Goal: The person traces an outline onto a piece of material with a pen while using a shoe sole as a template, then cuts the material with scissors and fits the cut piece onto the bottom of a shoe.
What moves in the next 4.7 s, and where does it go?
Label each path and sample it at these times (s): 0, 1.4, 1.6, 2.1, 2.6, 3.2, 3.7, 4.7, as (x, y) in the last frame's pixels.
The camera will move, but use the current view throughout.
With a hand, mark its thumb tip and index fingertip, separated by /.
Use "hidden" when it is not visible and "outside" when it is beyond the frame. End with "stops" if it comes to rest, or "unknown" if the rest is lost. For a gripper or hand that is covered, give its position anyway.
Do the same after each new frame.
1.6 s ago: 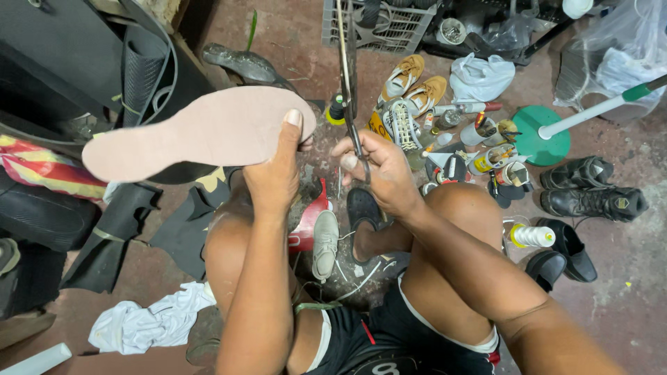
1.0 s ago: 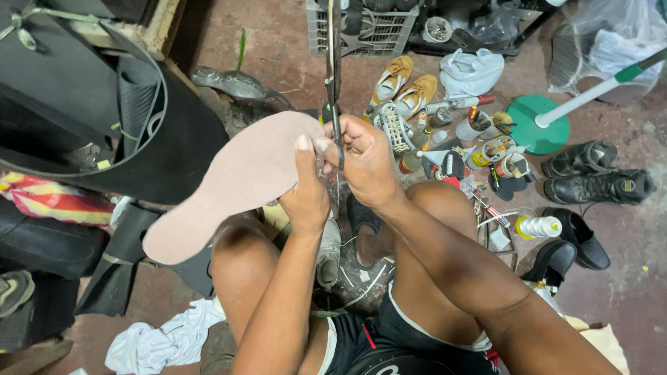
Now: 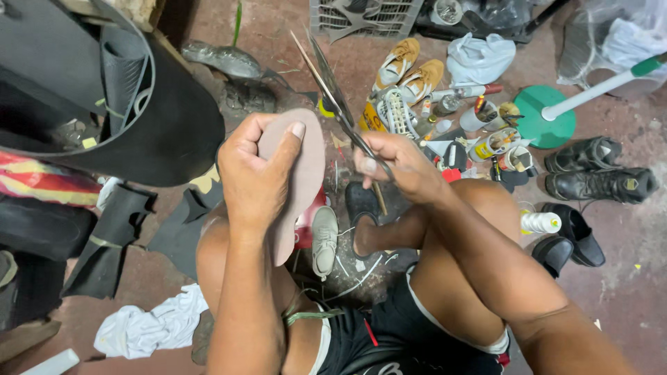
large metal scissors: (342, 112) (334, 155) (334, 157) (333, 156) (332, 157) (333, 160) (328, 156) (331, 164)
brown rubber sole cutout: (298, 177) (292, 182) (292, 183) (293, 183) (290, 182) (289, 185) (289, 182) (282, 187)
left hand: (298, 128)/(293, 126) (296, 140)/(290, 129) (296, 140)/(291, 132) (296, 141)/(291, 132) (294, 139)/(291, 132) (294, 142)/(291, 133) (293, 140)/(287, 134) (294, 150)/(292, 148)
right hand: (361, 163)/(362, 169) (362, 210)/(376, 201) (358, 209)/(378, 199) (358, 208)/(376, 200) (354, 207)/(367, 201) (362, 209)/(373, 202) (353, 209)/(364, 198) (360, 213)/(372, 201)

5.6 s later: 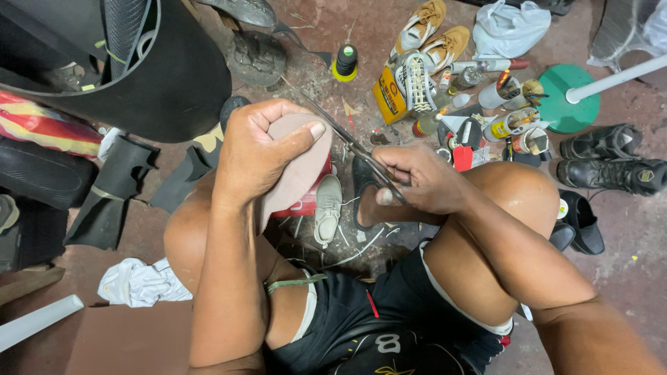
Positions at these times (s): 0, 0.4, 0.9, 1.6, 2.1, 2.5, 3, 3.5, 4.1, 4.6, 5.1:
large metal scissors: (352, 144) (351, 144) (351, 147) (597, 88) (500, 156) (470, 219) (465, 221) hidden hidden hidden hidden
brown rubber sole cutout: (298, 167) (297, 167) (297, 169) (319, 123) (303, 112) (224, 136) (231, 143) (279, 148) (411, 149) (448, 121) (399, 156)
white sneaker: (327, 209) (327, 209) (327, 209) (327, 209) (327, 209) (327, 209) (327, 209) (327, 209) (326, 213) (339, 179) (301, 150)
left hand: (315, 132)/(315, 128) (317, 130)/(315, 126) (319, 139)/(316, 137) (281, 78)/(292, 90) (244, 68)/(263, 76) (175, 63)/(190, 75) (178, 90)/(211, 91) (222, 76)/(264, 91) (331, 175)/(313, 182) (332, 185)/(325, 175) (289, 149)/(302, 141)
right hand: (374, 200)/(391, 182) (376, 198)/(397, 183) (379, 196)/(398, 185) (600, 137)/(565, 152) (493, 196)/(481, 196) (438, 220)/(431, 217) (421, 201)/(420, 203) (507, 147)/(496, 128) (435, 147)/(424, 126) (484, 132)/(470, 117) (432, 166)/(430, 152)

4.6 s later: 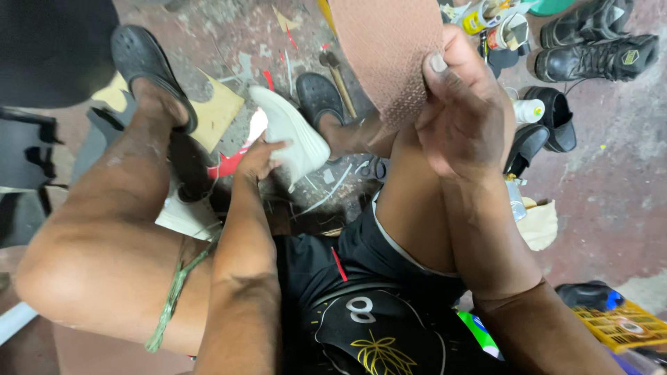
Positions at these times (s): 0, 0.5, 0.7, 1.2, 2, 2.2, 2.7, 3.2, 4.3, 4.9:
brown rubber sole cutout: (388, 52) (335, 110) (334, 82) (263, 117) (253, 117) (241, 123) (214, 132) (196, 205) (134, 92) (136, 88)
white sneaker: (292, 133) (233, 109) (247, 117) (225, 118) (225, 118) (225, 118) (225, 118) hidden hidden hidden
white sneaker: (188, 217) (188, 217) (188, 217) (188, 217) (193, 248) (203, 252) (204, 259) outside (131, 53) (149, 79)
left hand: (286, 141)/(278, 129) (218, 110)/(235, 96) (244, 124)/(248, 116) outside (205, 218)/(206, 218) (201, 226)/(204, 225) (195, 261)/(190, 269) outside outside (44, 78)/(126, 63)
right hand: (437, 63)/(418, 41) (378, 118)/(375, 98) (369, 89)/(363, 76) (301, 140)/(277, 98) (289, 134)/(294, 128) (273, 137)/(278, 127) (249, 143)/(257, 130) (252, 208)/(247, 187) (174, 105)/(191, 84) (171, 87)/(189, 74)

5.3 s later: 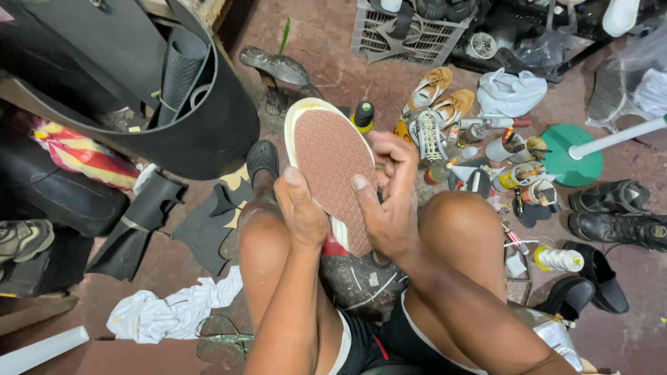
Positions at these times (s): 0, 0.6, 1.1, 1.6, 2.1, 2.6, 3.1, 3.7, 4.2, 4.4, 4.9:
brown rubber sole cutout: (333, 175) (344, 191) (346, 196) (354, 212) (365, 190) (342, 191) (339, 186) (347, 193) (318, 153) (305, 145) (304, 144)
white sneaker: (325, 169) (335, 187) (341, 193) (346, 206) (356, 192) (340, 191) (338, 182) (342, 187) (312, 159) (302, 151) (301, 151)
left hand: (289, 171)/(317, 173) (309, 209)/(337, 165) (320, 217)/(343, 176) (328, 225)/(343, 189) (298, 161)/(311, 164) (326, 171)/(319, 140) (332, 186)/(308, 145) (333, 165)/(330, 149) (275, 98)/(290, 103) (252, 90)/(274, 92) (245, 93)/(263, 94)
right hand: (358, 178)/(378, 144) (365, 190)/(375, 145) (368, 191)/(377, 147) (371, 203)/(374, 163) (380, 163)/(386, 127) (377, 179)/(363, 138) (364, 200)/(364, 155) (368, 202)/(368, 160) (361, 184)/(354, 153) (355, 192)/(347, 162) (340, 197)/(349, 162)

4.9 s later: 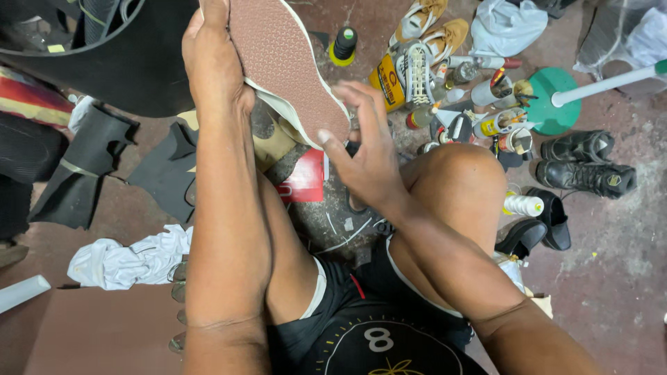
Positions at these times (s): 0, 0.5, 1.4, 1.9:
right hand: (327, 136)/(340, 93) (332, 114)/(340, 112) (332, 116)/(340, 88) (330, 124)/(325, 83)

